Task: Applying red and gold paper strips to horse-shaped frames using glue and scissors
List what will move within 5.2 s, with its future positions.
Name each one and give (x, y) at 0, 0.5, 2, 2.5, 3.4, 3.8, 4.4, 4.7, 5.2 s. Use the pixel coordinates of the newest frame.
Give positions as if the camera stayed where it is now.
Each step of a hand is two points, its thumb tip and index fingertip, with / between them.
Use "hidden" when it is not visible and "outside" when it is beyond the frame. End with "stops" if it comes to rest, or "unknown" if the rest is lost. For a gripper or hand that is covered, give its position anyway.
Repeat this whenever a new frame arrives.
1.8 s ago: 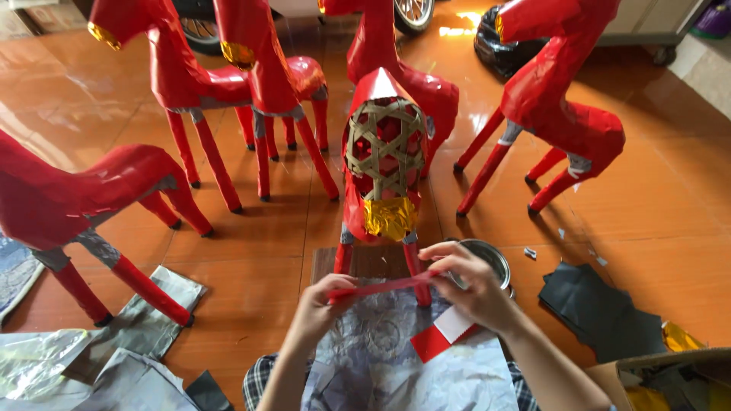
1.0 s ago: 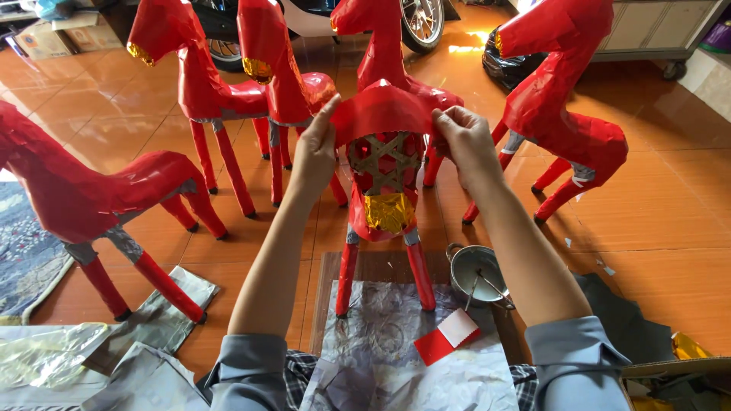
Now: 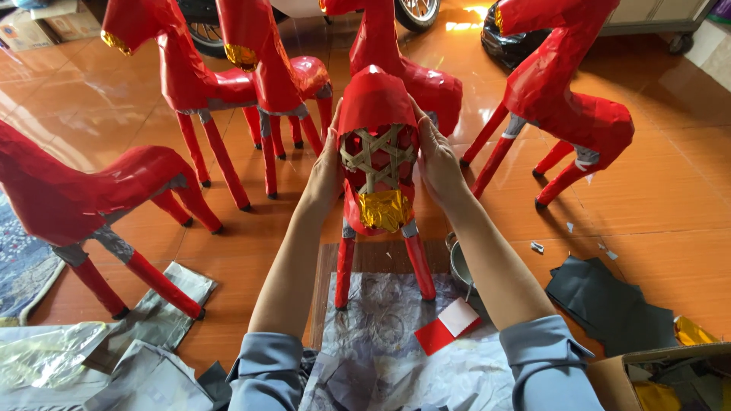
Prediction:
red paper strip with white back: (457, 316) (457, 316) (401, 345) (393, 318) (381, 338) (379, 338) (382, 337) (372, 327) (373, 328)
thin glue stick: (469, 291) (469, 291) (469, 291) (487, 270) (469, 307) (393, 339) (396, 361) (401, 366) (393, 337)
left hand: (331, 123)/(338, 100) (291, 187)/(304, 171) (393, 344)/(400, 344) (386, 326)/(382, 309) (387, 353)/(380, 341) (386, 353)/(382, 344) (377, 348)/(380, 351) (371, 341)/(374, 336) (370, 341)/(372, 337)
right hand: (427, 110)/(413, 95) (453, 183)/(440, 171) (397, 373)/(396, 351) (470, 290)/(483, 276) (476, 322)/(466, 314) (421, 353)/(413, 345) (421, 394)/(412, 383) (425, 403)/(414, 389) (419, 371)/(411, 357)

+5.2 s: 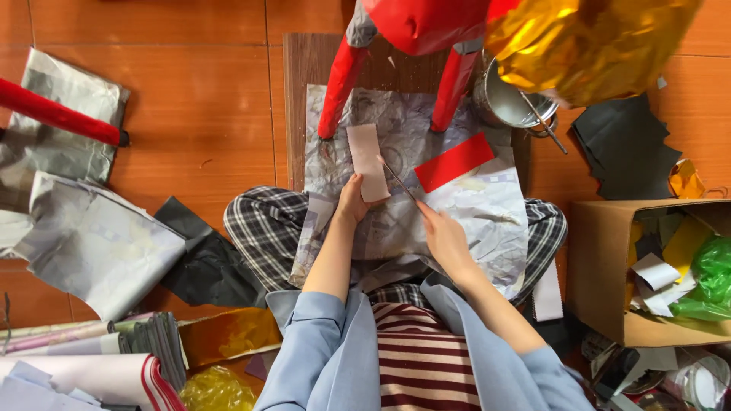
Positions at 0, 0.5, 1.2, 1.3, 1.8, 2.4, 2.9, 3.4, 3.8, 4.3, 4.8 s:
red paper strip with white back: (368, 162) (367, 164) (365, 166) (366, 163) (413, 144) (459, 204) hidden outside outside outside outside
thin glue stick: (400, 183) (400, 163) (388, 154) (401, 154) hidden hidden hidden hidden hidden hidden hidden
left hand: (360, 172)/(361, 166) (360, 173)/(361, 167) (360, 172)/(362, 165) (362, 171)/(363, 162) (393, 145)/(406, 136) (402, 203)/(402, 189) unknown
right hand: (427, 219)/(417, 203) (409, 191)/(403, 175) (411, 182)/(404, 167) (429, 189)/(424, 174) (490, 160)/(502, 136) (591, 244)/(575, 241) unknown

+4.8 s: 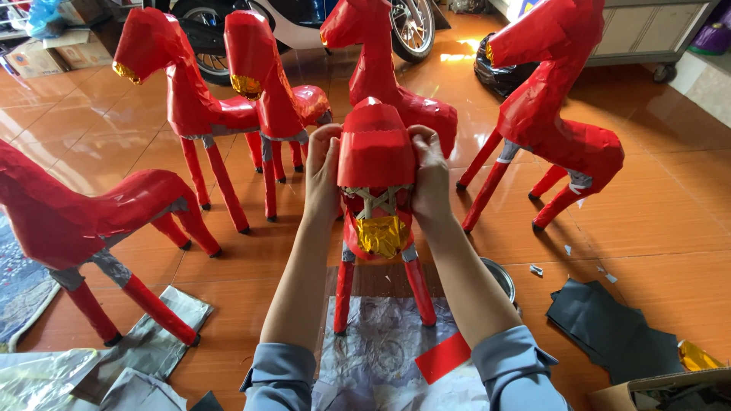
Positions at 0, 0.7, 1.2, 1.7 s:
left hand: (332, 139)/(337, 130) (314, 187)/(331, 167) (357, 347)/(362, 346) (367, 353)/(372, 352)
right hand: (417, 133)/(413, 132) (452, 196)/(436, 166) outside outside

